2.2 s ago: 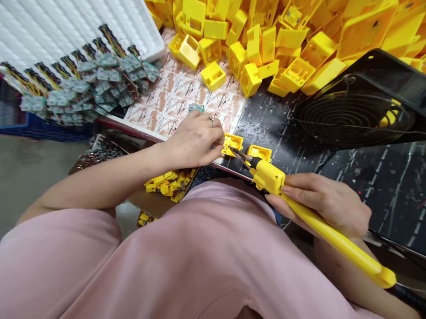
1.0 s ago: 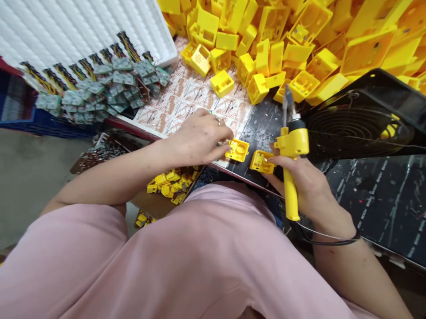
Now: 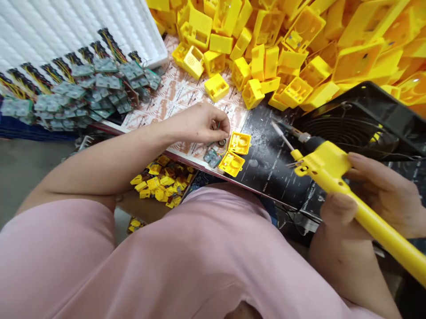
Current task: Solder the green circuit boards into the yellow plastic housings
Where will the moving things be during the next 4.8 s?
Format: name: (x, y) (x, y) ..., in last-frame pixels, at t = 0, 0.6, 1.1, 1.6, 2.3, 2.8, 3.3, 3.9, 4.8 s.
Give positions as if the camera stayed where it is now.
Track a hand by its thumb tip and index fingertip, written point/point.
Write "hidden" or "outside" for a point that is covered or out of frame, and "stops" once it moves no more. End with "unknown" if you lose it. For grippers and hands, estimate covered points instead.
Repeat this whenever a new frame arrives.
yellow soldering gun: (346, 193) (310, 199) (318, 201) (326, 203) (317, 198) (301, 201) (298, 205) (331, 203) (332, 198)
yellow plastic housing: (216, 87) (216, 87) (216, 87) (216, 87) (216, 87) (216, 87) (216, 87) (216, 87) (220, 99)
left hand: (223, 136)/(224, 137) (222, 142)/(221, 146) (224, 141)/(220, 142) (226, 145)/(228, 135) (228, 132)/(227, 133) (229, 132)/(227, 135) (229, 134)/(227, 135) (244, 134)/(244, 129) (236, 134)/(233, 118)
right hand: (323, 184)/(358, 158) (279, 187)/(286, 188) unknown

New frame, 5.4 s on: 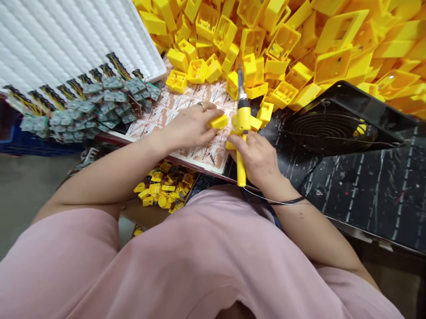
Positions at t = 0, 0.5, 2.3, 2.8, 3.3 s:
yellow soldering gun: (243, 129) (283, 145) hidden hidden (287, 135)
yellow plastic housing: (219, 121) (209, 132) hidden (238, 159) (238, 159)
yellow plastic housing: (232, 143) (243, 139) stops
left hand: (215, 129)/(223, 116) (213, 138)/(213, 115) unknown
right hand: (233, 146)/(225, 138) (246, 171)/(260, 150) unknown

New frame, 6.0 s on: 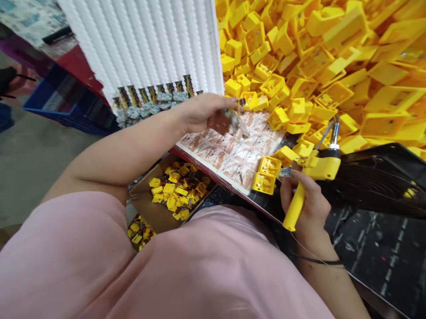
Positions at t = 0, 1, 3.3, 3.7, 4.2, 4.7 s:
yellow soldering gun: (313, 173) (284, 173) (339, 265) (315, 255) (330, 262) (356, 269)
green circuit board: (232, 118) (256, 144) stops
left hand: (228, 105)/(231, 114) (238, 133)/(246, 126) (251, 173)/(246, 175) stops
right hand: (281, 178)/(290, 170) (259, 193)/(259, 176) (304, 235)/(326, 230) (289, 230)/(301, 239) (298, 238)/(312, 246) (312, 236)/(325, 240)

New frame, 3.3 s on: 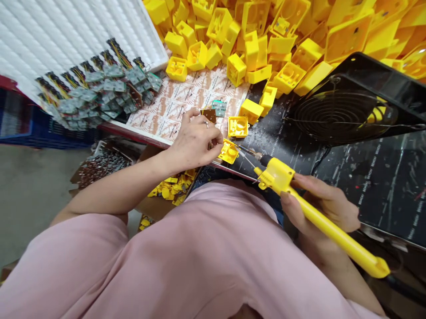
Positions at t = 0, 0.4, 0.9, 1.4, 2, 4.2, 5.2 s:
yellow soldering gun: (303, 204) (281, 201) (292, 204) (315, 203) (337, 165) hidden (263, 130)
yellow plastic housing: (238, 127) (238, 127) (238, 127) (238, 127) (238, 127) (238, 127) (237, 139)
left hand: (218, 141)/(216, 145) (219, 140)/(216, 145) (219, 140)/(218, 145) (219, 141)/(217, 146) (215, 140)/(213, 145) (219, 146)/(214, 149) (208, 129)/(210, 132)
right hand: (274, 187)/(290, 175) (258, 186)/(266, 190) (265, 191)/(274, 194) (278, 186)/(287, 186) (363, 164)/(325, 148) unknown

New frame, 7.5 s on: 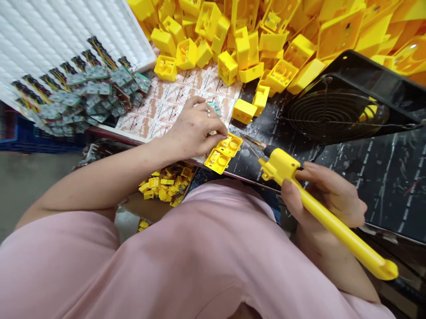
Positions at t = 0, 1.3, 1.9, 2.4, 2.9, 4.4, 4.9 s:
yellow soldering gun: (310, 202) (292, 201) (272, 92) (251, 96) (247, 111) hidden (300, 194)
yellow plastic housing: (244, 111) (244, 111) (244, 111) (237, 119) (237, 130) (235, 134) (235, 134)
green circuit board: (214, 107) (214, 107) (214, 107) (217, 110) (206, 109) (208, 139) hidden
left hand: (223, 131)/(222, 135) (217, 141)/(216, 145) (219, 143)/(217, 145) (215, 106)/(211, 104) (199, 98)/(209, 106) (215, 124)/(218, 127) (216, 132)/(217, 133)
right hand: (279, 177)/(298, 165) (260, 189)/(267, 194) (243, 120)/(241, 109) (240, 117)/(230, 105) (235, 131)/(228, 118) unknown

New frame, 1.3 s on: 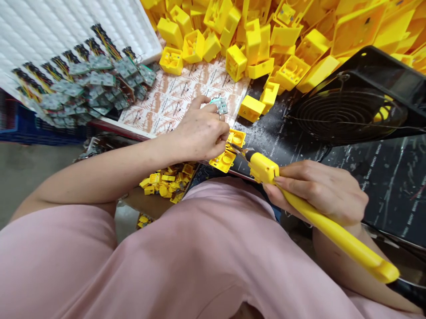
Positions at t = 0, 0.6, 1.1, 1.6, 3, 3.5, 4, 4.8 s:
yellow soldering gun: (300, 202) (282, 90) (259, 93) (254, 109) hidden (307, 195) (301, 193) (295, 182)
yellow plastic housing: (252, 108) (252, 108) (242, 117) (242, 128) (241, 132) stops
green circuit board: (219, 106) (219, 106) (222, 107) (211, 105) (212, 136) hidden hidden hidden
left hand: (222, 139)/(220, 143) (223, 140)/(221, 143) (220, 103)/(216, 101) (205, 94)/(215, 102) (220, 121)/(223, 124) (221, 129)/(221, 131) (221, 130)/(223, 132) (227, 125)/(227, 126)
right hand: (266, 189)/(274, 194) (250, 118)/(248, 106) (246, 115)/(236, 102) (240, 130)/(234, 116) unknown

